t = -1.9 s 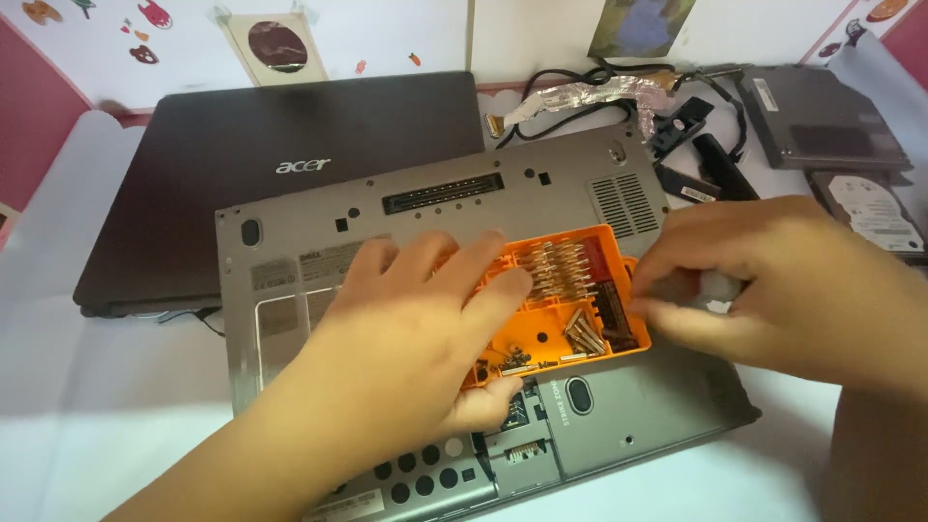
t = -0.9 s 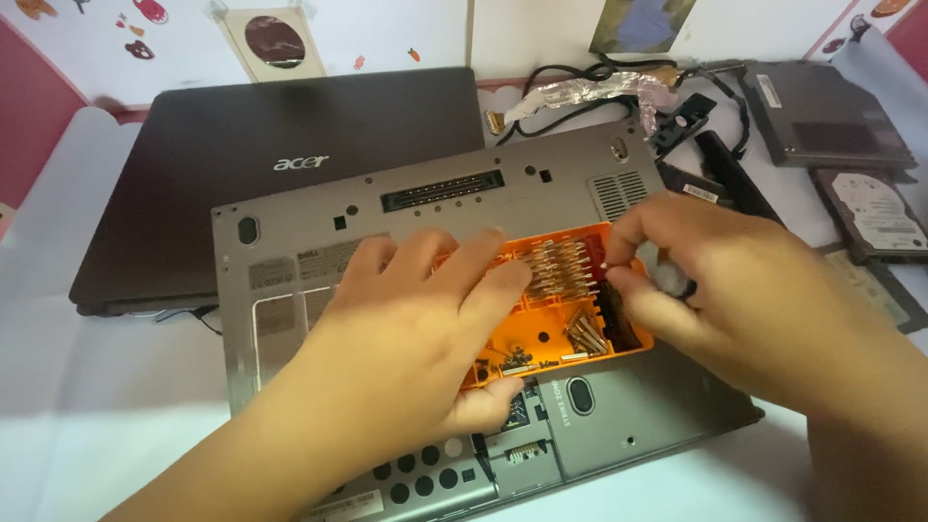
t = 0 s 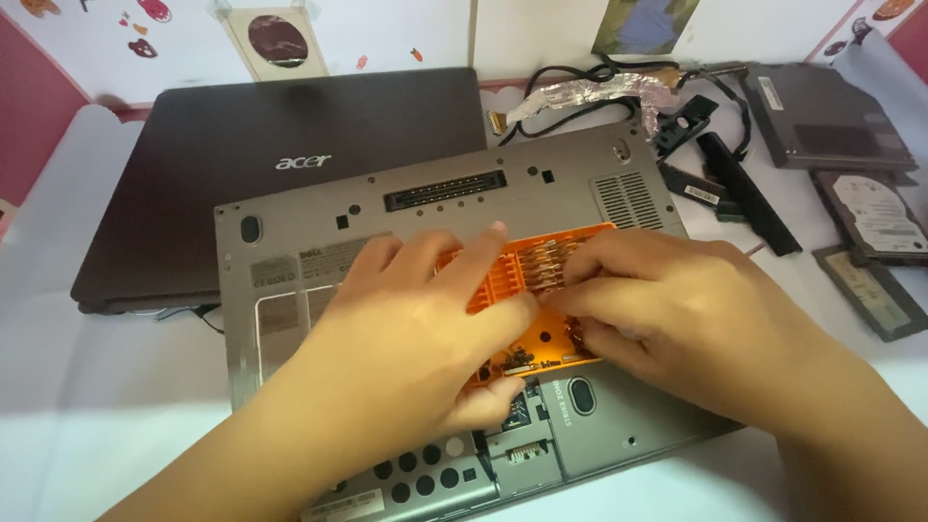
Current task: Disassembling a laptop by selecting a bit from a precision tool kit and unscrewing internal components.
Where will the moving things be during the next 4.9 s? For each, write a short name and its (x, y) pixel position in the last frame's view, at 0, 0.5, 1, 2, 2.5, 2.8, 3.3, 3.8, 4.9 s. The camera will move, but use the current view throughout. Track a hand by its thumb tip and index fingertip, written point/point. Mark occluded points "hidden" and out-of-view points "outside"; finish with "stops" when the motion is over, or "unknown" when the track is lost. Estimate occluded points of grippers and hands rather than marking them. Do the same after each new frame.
orange bit case: (542, 307) (545, 307) (546, 308) (549, 308) (556, 319) stops
left hand: (510, 379)/(502, 316) (510, 380)/(496, 317) (511, 366)/(492, 331) (529, 412)/(499, 270) (540, 448)/(511, 280) (543, 444)/(505, 285) (541, 440)/(514, 283) (543, 438)/(497, 281) (547, 426)/(495, 312)
right hand: (596, 318)/(554, 316) (590, 303)/(565, 301) (594, 309)/(590, 315) (611, 339)/(605, 322) (626, 339)/(621, 343) (618, 348)/(611, 345) (614, 306)/(616, 294) (595, 270)/(521, 291) (587, 285)/(524, 282)

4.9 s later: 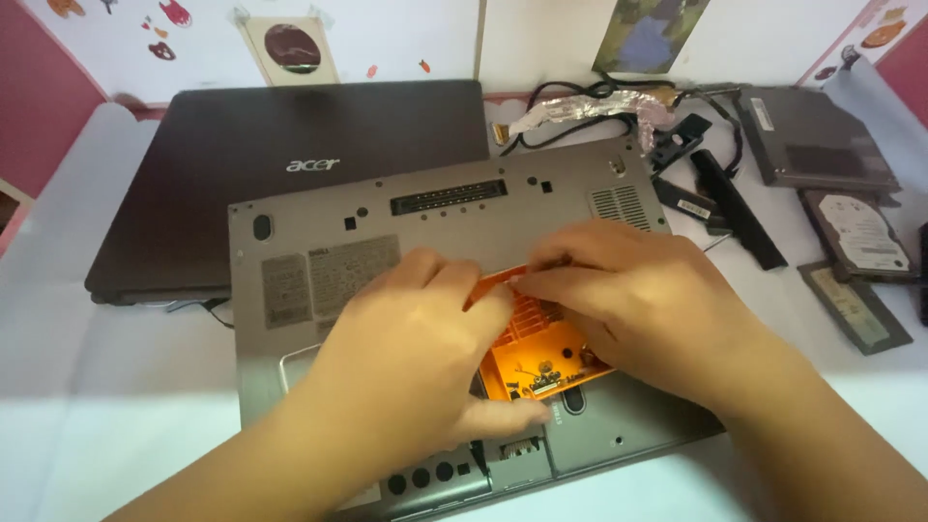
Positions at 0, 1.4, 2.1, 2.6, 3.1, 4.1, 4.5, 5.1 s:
orange bit case: (552, 326) (572, 322) (568, 324) (565, 317) stops
blue-handled screwdriver: hidden (746, 315) (563, 399) (556, 409) (553, 403) (567, 395) (576, 391) (599, 402)
left hand: (541, 421)/(495, 312) (552, 432)/(493, 288) (546, 417)/(487, 304) (533, 406)/(482, 304) (536, 406)/(484, 303) (537, 405)/(494, 281) (483, 307)/(505, 279) (451, 312)/(475, 300)
right hand: (581, 289)/(523, 284) (823, 327)/(803, 342) (547, 521)/(584, 479) (515, 508)/(582, 479) (541, 494)/(565, 481) (540, 462)/(560, 448) (560, 466)/(582, 468) (602, 471)/(624, 467)

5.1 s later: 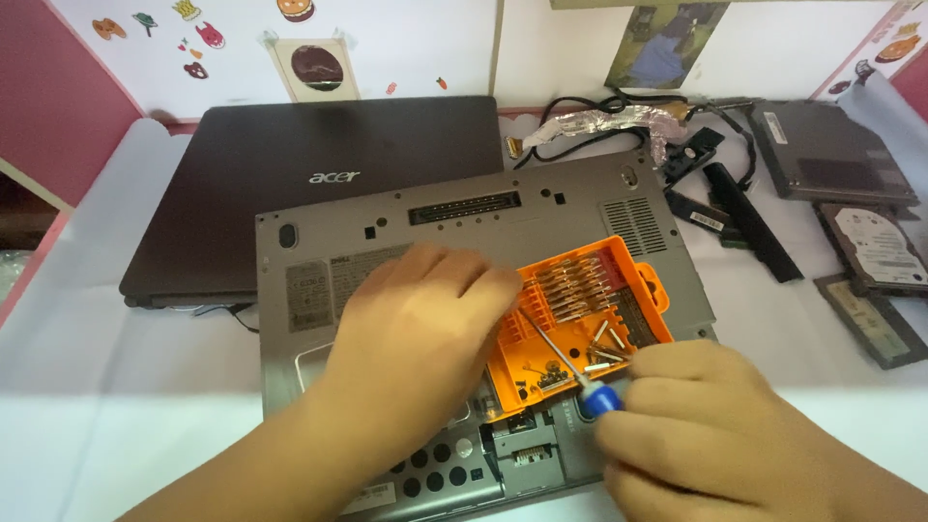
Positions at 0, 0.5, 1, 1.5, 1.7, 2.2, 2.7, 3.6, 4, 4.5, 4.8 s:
blue-handled screwdriver: (602, 400) (648, 370) (659, 338) (653, 333) (666, 326) (624, 307) (602, 326) (615, 324) (684, 329) (676, 338) (717, 309)
small metal screwdriver bit: hidden hidden (557, 304) (557, 308) (558, 304) (546, 286) hidden hidden hidden hidden hidden
left hand: (462, 314)/(485, 303) (529, 302)/(542, 299) (532, 309)/(531, 306) (538, 305)/(533, 305) (532, 303)/(530, 306) (534, 344)/(522, 293) (541, 362)/(502, 322) (536, 368)/(496, 332) (537, 367)/(546, 283) (537, 360)/(543, 284) (544, 369)/(541, 268)
right hand: (604, 465)/(626, 462) (568, 317)/(560, 308) (563, 305)/(570, 294) (557, 315)/(565, 303) (568, 311)/(576, 298) (562, 293)/(564, 293) (614, 288)/(564, 299) (579, 295)/(559, 292) (616, 353)/(617, 359) (614, 353)/(608, 355) (630, 324)/(616, 313)

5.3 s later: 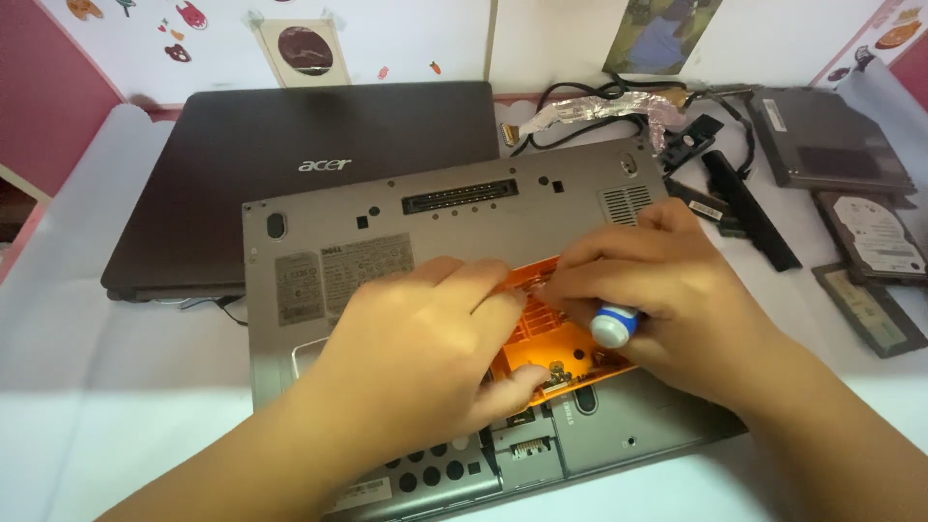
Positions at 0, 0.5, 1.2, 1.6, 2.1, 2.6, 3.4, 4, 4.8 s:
blue-handled screwdriver: (618, 319) (611, 327) (667, 310) (677, 332) (655, 333) (649, 332) (710, 274) (694, 299) (619, 332)
left hand: (536, 363)/(491, 322) (535, 357)/(501, 317) (534, 355)/(501, 316) (535, 353)/(510, 311) (538, 362)/(519, 298) (540, 361)/(497, 327) (534, 358)/(521, 297) (532, 356)/(506, 313) (531, 347)/(489, 333)
right hand: (565, 296)/(551, 304) (608, 305)/(551, 302) (600, 310)/(592, 302) (614, 354)/(612, 350) (623, 355)/(623, 361) (628, 355)/(636, 353) (639, 271)/(641, 263) (601, 286)/(591, 274) (589, 321)/(548, 304)

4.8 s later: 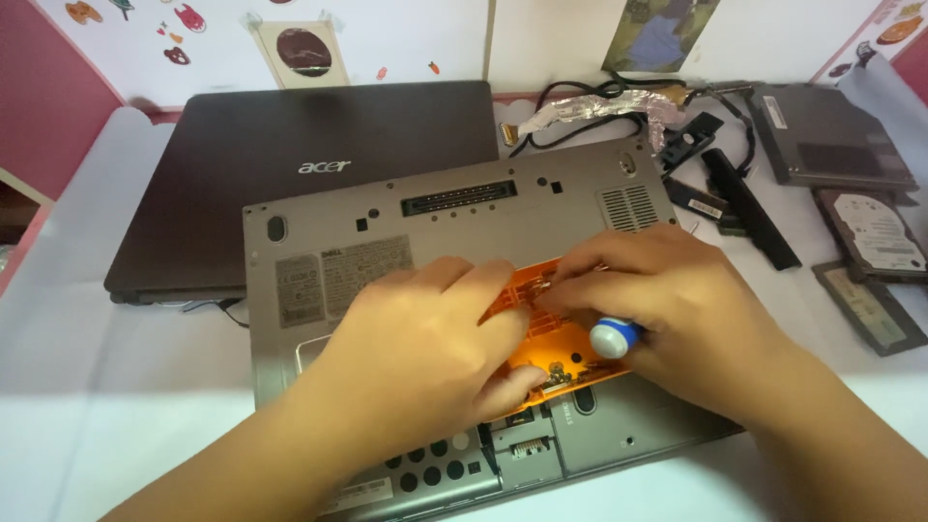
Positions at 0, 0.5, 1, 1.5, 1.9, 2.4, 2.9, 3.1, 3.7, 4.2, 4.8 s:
blue-handled screwdriver: (618, 334) (639, 338) (622, 336) (627, 339) (632, 341) (629, 337) (624, 336) (625, 335) (638, 332) (701, 334) (678, 365)
left hand: (530, 349)/(488, 335) (529, 348)/(483, 345) (531, 345)/(484, 348) (536, 355)/(504, 310) (532, 349)/(506, 311) (534, 354)/(499, 319) (535, 356)/(498, 321) (538, 364)/(506, 317) (536, 364)/(502, 320) (539, 374)/(509, 305) (540, 385)/(515, 301)
right hand: (588, 322)/(546, 306) (596, 298)/(559, 298) (586, 315)/(565, 308) (589, 315)/(563, 307) (592, 316)/(559, 297) (600, 309)/(562, 288) (594, 323)/(556, 296) (594, 318)/(557, 300) (599, 313)/(558, 290) (654, 343)/(620, 351) (654, 375)/(640, 373)

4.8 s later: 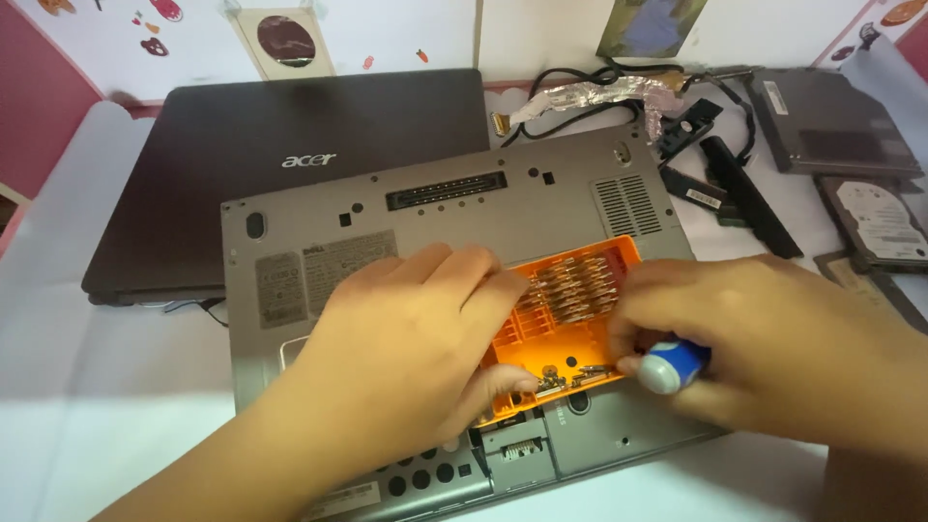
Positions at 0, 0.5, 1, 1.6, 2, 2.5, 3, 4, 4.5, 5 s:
blue-handled screwdriver: (677, 361) (641, 338) (609, 357) (614, 347) (609, 351) (610, 360) (622, 346) (655, 345) (643, 361) (681, 371)
left hand: (533, 383)/(505, 296) (537, 382)/(503, 304) (533, 360)/(481, 343) (529, 355)/(474, 345) (532, 357)/(473, 346) (533, 359)/(473, 347) (535, 364)/(479, 343) (526, 359)/(488, 329) (529, 351)/(479, 346) (507, 342)/(488, 323)
right hand: (651, 371)/(637, 369) (590, 318)/(548, 313) (593, 316)/(547, 311) (600, 326)/(562, 316) (598, 333)/(586, 327) (590, 342)/(571, 330) (638, 305)/(565, 309) (640, 325)/(588, 302) (630, 336)/(576, 321) (644, 380)/(587, 367)

